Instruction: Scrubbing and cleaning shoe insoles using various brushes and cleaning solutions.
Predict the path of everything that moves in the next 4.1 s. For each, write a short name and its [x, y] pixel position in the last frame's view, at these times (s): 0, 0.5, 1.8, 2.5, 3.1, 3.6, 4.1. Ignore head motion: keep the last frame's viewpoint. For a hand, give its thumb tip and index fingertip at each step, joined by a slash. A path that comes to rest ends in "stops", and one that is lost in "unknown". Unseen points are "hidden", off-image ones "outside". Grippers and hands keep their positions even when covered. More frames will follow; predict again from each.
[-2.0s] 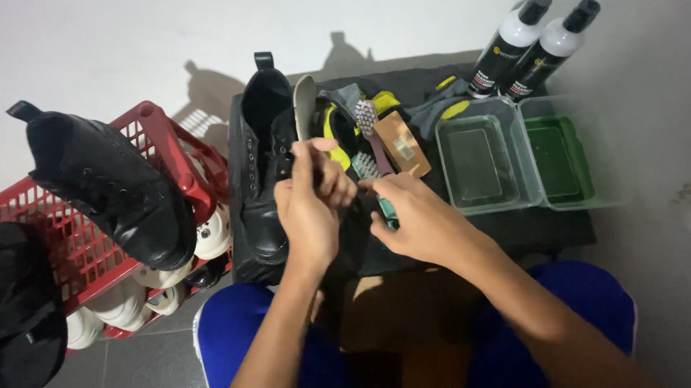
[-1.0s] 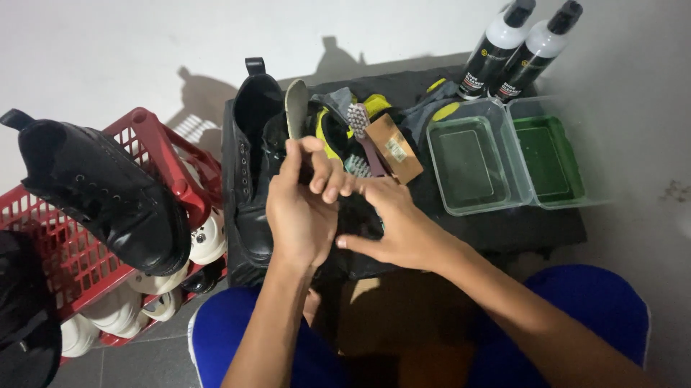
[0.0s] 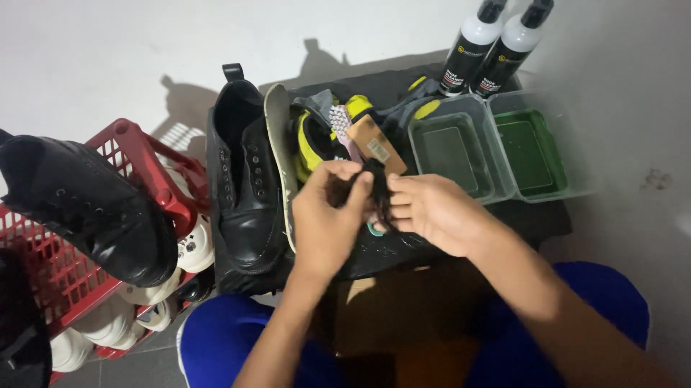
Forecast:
teal scrub brush: [374, 223] [374, 223] [415, 158] [457, 152] [426, 155] [436, 146] [432, 143]
black shoelace: [376, 189] [361, 167] [340, 172] [340, 189] [346, 190] [344, 182] [340, 177]
left hand: [373, 182]/[363, 171] [375, 187]/[359, 179] [339, 181]/[338, 181] [341, 227]/[341, 226] [349, 219]/[347, 218] [349, 193]/[335, 200] [348, 178]/[327, 196]
right hand: [385, 173]/[375, 192] [394, 143]/[354, 167] [436, 168]/[423, 164] [459, 154]/[475, 153] [429, 161]/[442, 153] [434, 151]/[440, 147] [434, 154]/[436, 150]

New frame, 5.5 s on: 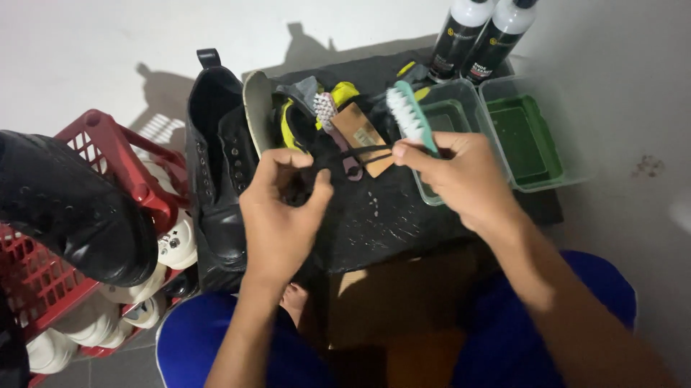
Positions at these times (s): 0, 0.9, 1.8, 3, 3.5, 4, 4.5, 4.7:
teal scrub brush: [420, 130] [375, 167] [372, 215] [447, 150] [371, 218] [384, 211] [376, 227] [391, 206]
black shoelace: [340, 160] [333, 181] [351, 228] [354, 212] [352, 223] [350, 221] [348, 227] [353, 222]
left hand: [324, 177]/[306, 164] [337, 189]/[338, 173] [346, 219]/[344, 209] [348, 220]/[345, 215] [345, 229]/[346, 224] [344, 234]/[344, 234] stops
right hand: [399, 153]/[403, 156] [366, 180]/[353, 185] [373, 222]/[373, 206] [447, 159]/[456, 147] [376, 233]/[376, 214] [385, 231]/[389, 203] [378, 241]/[378, 218] [391, 227]/[396, 198]

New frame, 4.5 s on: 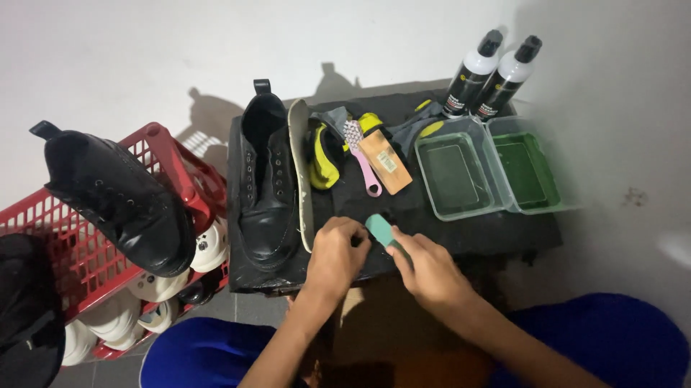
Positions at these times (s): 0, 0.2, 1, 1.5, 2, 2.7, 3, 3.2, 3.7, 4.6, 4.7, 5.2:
teal scrub brush: [388, 238] [402, 221] [388, 228] [402, 227] [391, 228] [388, 231] [397, 226] [401, 221] [468, 169] [467, 182] [465, 183] [435, 193]
black shoelace: [365, 235] [370, 231] [365, 235] [371, 233] [368, 233] [367, 234] [370, 233] [369, 231] [369, 225] [373, 230] stops
left hand: [364, 242]/[364, 240] [364, 243]/[364, 242] [363, 242]/[364, 243] [362, 241]/[363, 243] [362, 241]/[362, 242] [363, 241]/[363, 241] [364, 241]/[364, 241] [361, 239]/[360, 241] [380, 234]/[365, 242] [368, 255]/[365, 221] [368, 245]/[367, 218] [365, 238]/[366, 230]
right hand: [389, 250]/[390, 231] [401, 238]/[406, 215] [390, 243]/[392, 221] [403, 237]/[406, 221] [393, 246]/[397, 222] [392, 247]/[394, 224] [402, 242]/[403, 220] [403, 237]/[406, 216] [470, 177]/[477, 162] [470, 191]/[476, 179] [468, 192]/[474, 180] [435, 208]/[444, 184]

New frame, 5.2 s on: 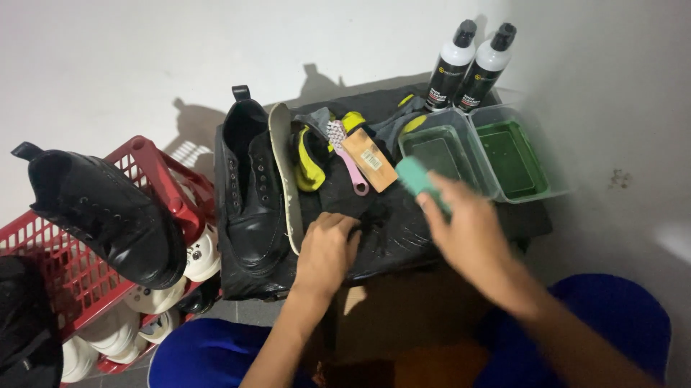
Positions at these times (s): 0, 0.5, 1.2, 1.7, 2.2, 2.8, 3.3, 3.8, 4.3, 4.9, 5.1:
teal scrub brush: [423, 185] [381, 226] [385, 223] [378, 230] [387, 221] [385, 225] [386, 222] [397, 224] stops
right hand: [424, 201]/[432, 176] [383, 243]/[385, 214] [387, 239]/[389, 212] [380, 247]/[381, 220] [388, 238]/[391, 211] [389, 237]/[392, 215] [390, 238]/[391, 211] [399, 235]/[399, 218] [402, 235]/[405, 214] stops

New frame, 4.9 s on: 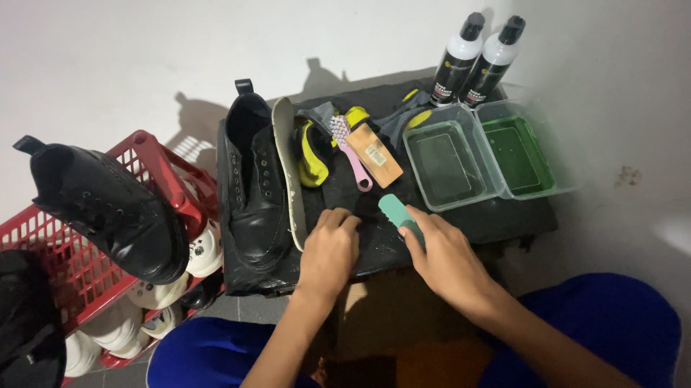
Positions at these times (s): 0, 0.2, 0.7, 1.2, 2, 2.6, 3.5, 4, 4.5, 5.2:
teal scrub brush: [402, 219] [401, 219] [387, 230] [391, 218] [387, 223] [381, 230] [379, 231] [393, 219] [385, 217] [382, 217]
black shoelace: [366, 216] [365, 212] [365, 227] [367, 225] [365, 226] stops
left hand: [352, 229]/[359, 225] [356, 232]/[354, 214] [355, 234]/[361, 230] [356, 236]/[362, 231] [358, 233]/[361, 231] [357, 235]/[360, 234] [357, 239]/[360, 235] [355, 236]/[360, 234] [355, 245]/[360, 241] [354, 244]/[358, 242]
right hand: [407, 230]/[409, 210] [405, 232]/[407, 211] [389, 244]/[389, 220] [392, 235]/[395, 208] [390, 239]/[393, 212] [386, 248]/[386, 221] [384, 246]/[384, 219] [396, 232]/[400, 209] [390, 234]/[389, 213] [390, 236]/[388, 216]

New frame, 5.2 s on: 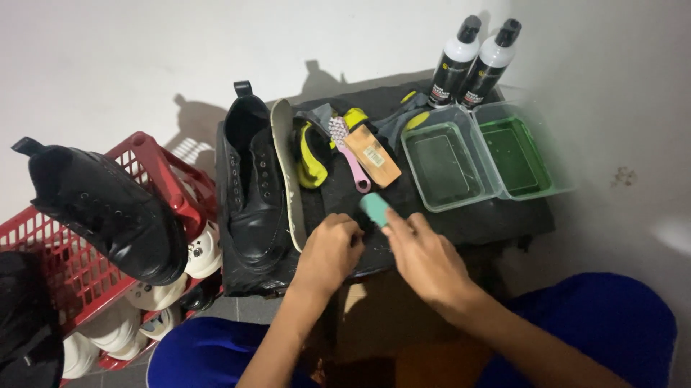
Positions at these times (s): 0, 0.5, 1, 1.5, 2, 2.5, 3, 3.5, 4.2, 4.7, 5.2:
teal scrub brush: [382, 216] [381, 221] [398, 208] [380, 227] [398, 208] [377, 228] [386, 218] [376, 229] [377, 232] [392, 219] [375, 231]
right hand: [390, 234]/[388, 215] [389, 236]/[386, 222] [403, 225]/[404, 206] [388, 244]/[386, 225] [404, 224]/[406, 206] [386, 246]/[384, 235] [392, 233]/[392, 228] [382, 248]/[374, 236] [383, 250]/[379, 236] [397, 236]/[396, 221] [385, 252]/[378, 237]

